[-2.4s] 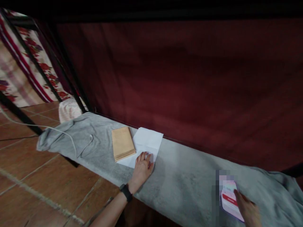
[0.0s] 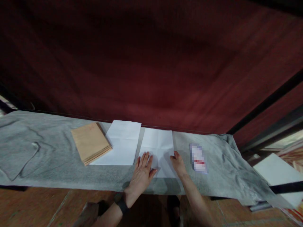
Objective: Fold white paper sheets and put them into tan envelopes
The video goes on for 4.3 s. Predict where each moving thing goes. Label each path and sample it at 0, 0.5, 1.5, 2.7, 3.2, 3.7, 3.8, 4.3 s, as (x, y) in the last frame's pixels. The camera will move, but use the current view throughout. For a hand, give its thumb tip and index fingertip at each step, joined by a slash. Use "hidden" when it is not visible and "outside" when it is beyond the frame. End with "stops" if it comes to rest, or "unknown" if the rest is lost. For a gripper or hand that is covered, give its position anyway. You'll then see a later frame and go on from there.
white paper sheet: (157, 151) (158, 149) (160, 147) (162, 144) (161, 145) (161, 145) (162, 145) (160, 148)
left hand: (155, 169)/(153, 157) (152, 163)/(153, 152) (155, 163)/(152, 149) (152, 163)/(157, 151) unknown
right hand: (171, 156)/(169, 155) (154, 152)/(154, 145) (163, 153)/(168, 145) (155, 159)/(151, 156) (155, 159)/(152, 156) (158, 157)/(155, 153) (160, 155)/(156, 151) (155, 160)/(158, 150)

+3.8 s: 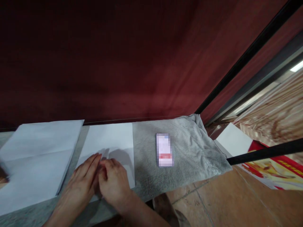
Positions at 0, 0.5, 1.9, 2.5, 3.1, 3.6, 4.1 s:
white paper sheet: (108, 154) (106, 157) (103, 161) (106, 159) stops
left hand: (97, 176)/(100, 157) (96, 181)/(98, 164) (97, 176)/(100, 161) (90, 179)/(84, 166) (75, 183)/(85, 165) (74, 182)/(88, 165) (101, 182)/(107, 163)
right hand: (102, 171)/(98, 165) (97, 180)/(105, 161) (101, 177)/(102, 162) (128, 160)/(132, 148) (127, 162)/(128, 151) (128, 164)/(128, 154) (101, 176)/(105, 161)

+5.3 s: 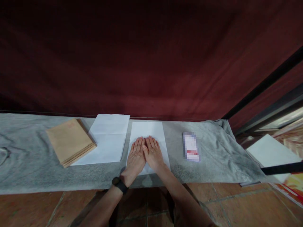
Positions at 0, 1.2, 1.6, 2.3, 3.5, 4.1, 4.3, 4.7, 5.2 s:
left hand: (143, 152)/(145, 140) (149, 148)/(146, 138) (149, 149)/(146, 139) (148, 158)/(153, 146) (145, 157)/(142, 145) (148, 162)/(145, 149) (144, 160)/(142, 148) (146, 160)/(146, 148) (153, 167)/(154, 155)
right hand: (144, 146)/(146, 139) (164, 142)/(166, 138) (167, 144)/(165, 140) (146, 151)/(148, 141) (156, 153)/(161, 142) (155, 158)/(159, 145) (159, 155)/(163, 144) (162, 153)/(166, 142) (159, 158)/(160, 147)

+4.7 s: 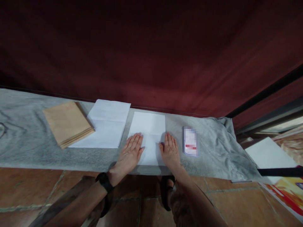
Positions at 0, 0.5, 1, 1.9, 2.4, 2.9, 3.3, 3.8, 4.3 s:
white paper sheet: (148, 136) (147, 137) (147, 138) (148, 136) (147, 137) (152, 140) stops
left hand: (144, 150)/(144, 138) (151, 157)/(153, 146) (151, 158)/(153, 148) (134, 147)/(136, 138) (131, 142)/(134, 133) (132, 142)/(138, 133) (145, 133)/(146, 126) (146, 134)/(144, 125) (153, 154)/(153, 140)
right hand: (161, 145)/(166, 135) (157, 149)/(159, 139) (160, 148)/(161, 138) (160, 147)/(161, 137) (163, 146)/(160, 137) (151, 138)/(151, 130) (150, 131)/(149, 125) (157, 130)/(159, 122) (155, 143)/(157, 133)

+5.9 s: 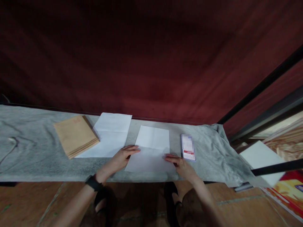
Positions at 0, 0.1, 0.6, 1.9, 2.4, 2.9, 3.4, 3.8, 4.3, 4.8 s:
left hand: (132, 156)/(140, 151) (130, 155)/(140, 152) (132, 154)/(141, 152) (139, 136)/(138, 129) (153, 141)/(151, 134) (148, 140)/(144, 132) (149, 152)/(149, 141) (143, 150)/(139, 140) (149, 163)/(151, 151) (146, 153)/(145, 143)
right hand: (176, 164)/(164, 158) (175, 164)/(164, 158) (165, 154)/(161, 147) (150, 142)/(150, 135) (154, 141)/(155, 134) (163, 141)/(167, 135) (155, 152)/(158, 143) (164, 152)/(168, 143) (154, 162)/(156, 150) (161, 149)/(164, 141)

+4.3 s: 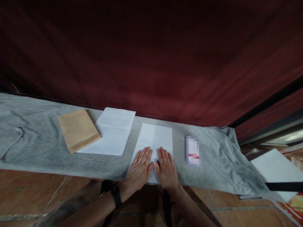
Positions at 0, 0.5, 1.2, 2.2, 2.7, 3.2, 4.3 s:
white paper sheet: (155, 149) (155, 150) (154, 149) (155, 152) (153, 144) (155, 137) (154, 143)
left hand: (150, 164)/(153, 151) (148, 154)/(148, 142) (147, 139)/(146, 131) (140, 147)/(140, 137) (135, 142)/(136, 135) (139, 148)/(140, 145) (143, 142)/(145, 139)
right hand: (155, 163)/(159, 151) (164, 151)/(168, 142) (162, 138)/(164, 132) (173, 147)/(171, 142) (170, 152)/(166, 149) (170, 145)/(170, 150) (169, 144)/(170, 140)

